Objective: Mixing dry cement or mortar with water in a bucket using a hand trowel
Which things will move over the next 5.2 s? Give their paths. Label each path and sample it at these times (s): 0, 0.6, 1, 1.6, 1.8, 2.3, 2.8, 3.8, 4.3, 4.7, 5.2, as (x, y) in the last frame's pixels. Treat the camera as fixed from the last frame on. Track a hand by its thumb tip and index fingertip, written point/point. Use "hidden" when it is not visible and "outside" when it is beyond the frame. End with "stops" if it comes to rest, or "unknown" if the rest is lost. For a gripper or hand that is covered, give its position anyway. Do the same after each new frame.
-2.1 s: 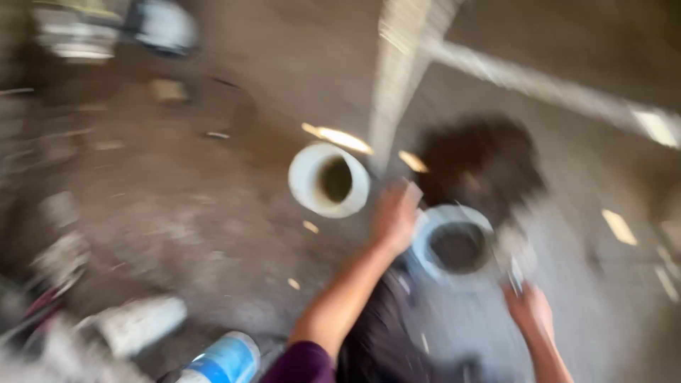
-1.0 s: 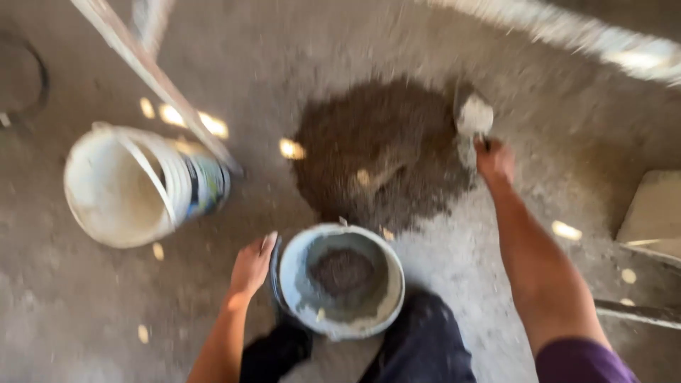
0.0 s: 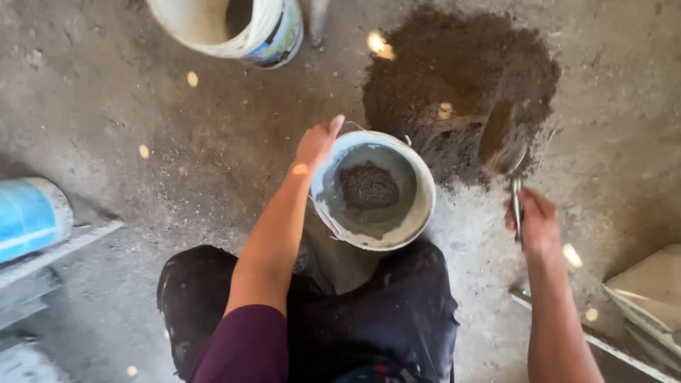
metal hand trowel: (508, 154) (408, 222) (480, 297) (484, 202) (471, 157) (498, 152) (404, 198) (487, 136) (468, 171) (505, 130) (548, 95)
left hand: (337, 138)/(333, 135) (332, 123)/(326, 136) (335, 133)/(326, 133) (311, 135)/(314, 136) (309, 139)/(311, 143) (317, 135)/(319, 140) (320, 133)/(320, 143) (317, 129)/(312, 129) (323, 129)/(320, 132) (319, 133)/(318, 140) (317, 137)/(317, 148)
right hand: (518, 196)/(504, 197) (395, 258)/(403, 236) (459, 316)/(459, 316) (475, 225)/(472, 226) (461, 173)/(455, 179) (489, 187)/(484, 186) (404, 244)/(421, 228) (482, 147)/(474, 152) (475, 219)/(471, 217) (486, 186)/(497, 179) (545, 121)/(534, 133)

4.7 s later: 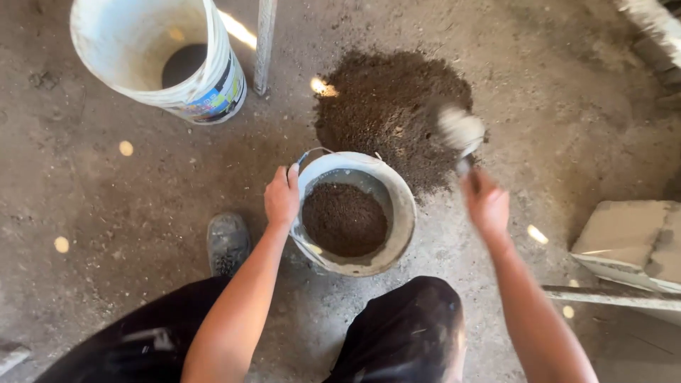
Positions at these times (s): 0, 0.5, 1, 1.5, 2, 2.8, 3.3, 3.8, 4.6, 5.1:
metal hand trowel: (461, 131) (473, 107) (446, 115) (452, 143) (395, 191) (470, 139) (445, 141) (397, 198) (440, 181) (456, 157)
right hand: (461, 183)/(467, 175) (478, 127)/(472, 139) (453, 130)/(454, 134) (477, 177)/(471, 182) (418, 238)/(418, 219) (474, 158)/(466, 168) (454, 163)/(449, 167) (429, 233)/(434, 221) (444, 208)/(442, 207) (462, 193)/(458, 192)

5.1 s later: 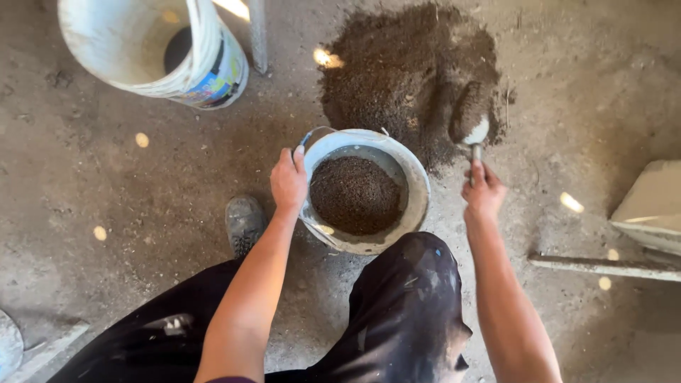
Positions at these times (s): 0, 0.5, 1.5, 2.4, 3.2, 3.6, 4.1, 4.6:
small pale mixing bucket with wire handle: (362, 191) (360, 191) (342, 161) (372, 178) (376, 193) (379, 182) (386, 205) (381, 204)
metal hand trowel: (471, 122) (415, 173) (410, 198) (416, 212) (413, 248) (386, 237) (410, 232) (423, 222)
left hand: (300, 147)/(296, 157) (300, 149)/(297, 155) (279, 128)/(275, 147) (311, 168)/(290, 147) (319, 215)/(312, 220) (333, 201)/(326, 201) (334, 231)/(317, 223) (330, 235)/(322, 226)
right hand: (478, 163)/(474, 161) (442, 220)/(448, 204) (374, 270)/(382, 295) (391, 233)/(392, 262) (397, 277)/(406, 273) (358, 243)/(367, 263) (374, 265)/(382, 276) (402, 251)/(410, 269)

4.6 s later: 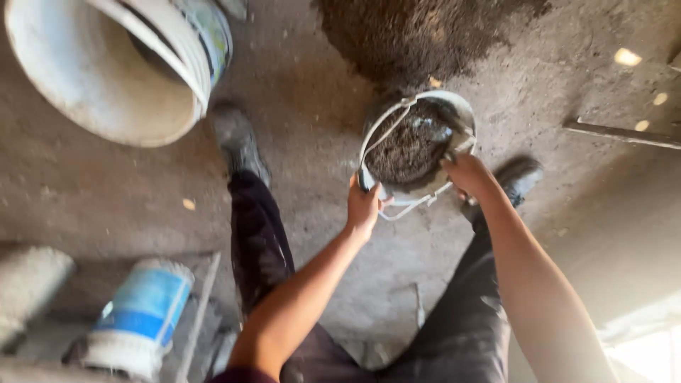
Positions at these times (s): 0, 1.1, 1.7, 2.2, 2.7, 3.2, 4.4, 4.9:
metal hand trowel: (458, 140) (452, 123) (468, 149) (470, 158) (434, 170) (424, 172) (420, 170) (412, 170)
left hand: (378, 187)/(367, 175) (386, 188)/(370, 171) (384, 192)/(377, 179) (383, 186)/(372, 171) (380, 181)/(375, 170) (386, 183)/(380, 171) (388, 170)/(379, 158) (381, 183)/(377, 171)
right hand: (441, 176)/(450, 185) (442, 171)/(454, 171) (449, 186)/(458, 198) (451, 191)/(459, 202) (440, 208)/(451, 212) (428, 202)/(439, 200) (449, 183)/(449, 182) (412, 197)/(421, 209)

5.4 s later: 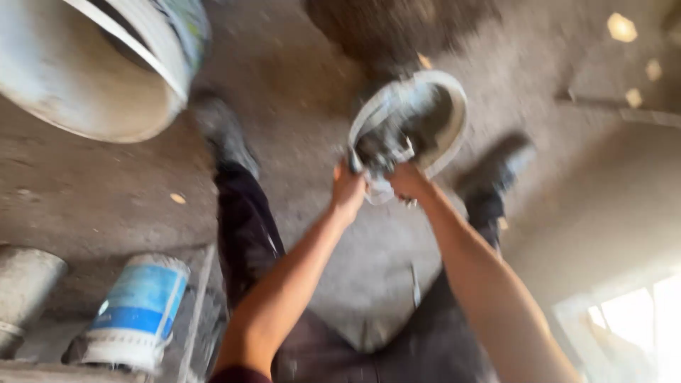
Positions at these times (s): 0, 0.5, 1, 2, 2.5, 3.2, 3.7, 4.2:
small pale mixing bucket with wire handle: (408, 130) (401, 133) (387, 133) (413, 152) (393, 131) (378, 138) (373, 126) (383, 129)
metal hand trowel: (398, 151) (398, 141) (418, 190) (412, 137) (513, 211) (435, 180) (388, 102) (448, 124)
left hand: (365, 171)/(356, 153) (357, 168)/(349, 151) (336, 161)/(318, 147) (377, 211)/(349, 170) (392, 182)/(386, 182) (343, 171)/(354, 189) (302, 147)/(319, 153) (313, 137)/(329, 151)
right hand: (388, 178)/(398, 190) (388, 169)/(398, 172) (422, 208)/(435, 213) (392, 177)/(398, 190) (474, 259)/(484, 277) (424, 227)/(430, 234) (385, 145)/(394, 144) (431, 166)/(445, 169)

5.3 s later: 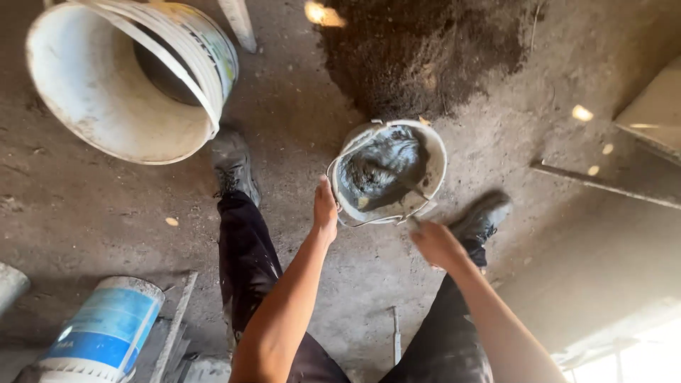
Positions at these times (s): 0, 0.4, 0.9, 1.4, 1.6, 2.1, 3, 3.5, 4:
small pale mixing bucket with wire handle: (389, 171) (396, 172) (393, 166) (389, 172) (397, 152) (395, 167) (384, 172) (387, 169) (355, 173)
metal hand trowel: (417, 195) (389, 189) (412, 161) (437, 160) (374, 146) (432, 154) (398, 214) (386, 201) (450, 200)
left hand: (325, 172)/(338, 184) (338, 187)/(345, 191) (329, 173)/(340, 184) (332, 174)/(341, 181) (335, 173)/(344, 181) (331, 167)/(339, 180) (313, 164)/(317, 169) (353, 197)/(356, 223) (378, 175)/(368, 215)
right hand: (410, 227)/(419, 233) (383, 221)/(389, 229) (395, 197)/(401, 199) (422, 190)/(436, 192) (386, 194)/(394, 193) (411, 186)/(422, 191) (391, 244)/(401, 244) (395, 225)/(405, 226) (424, 233)/(433, 247)

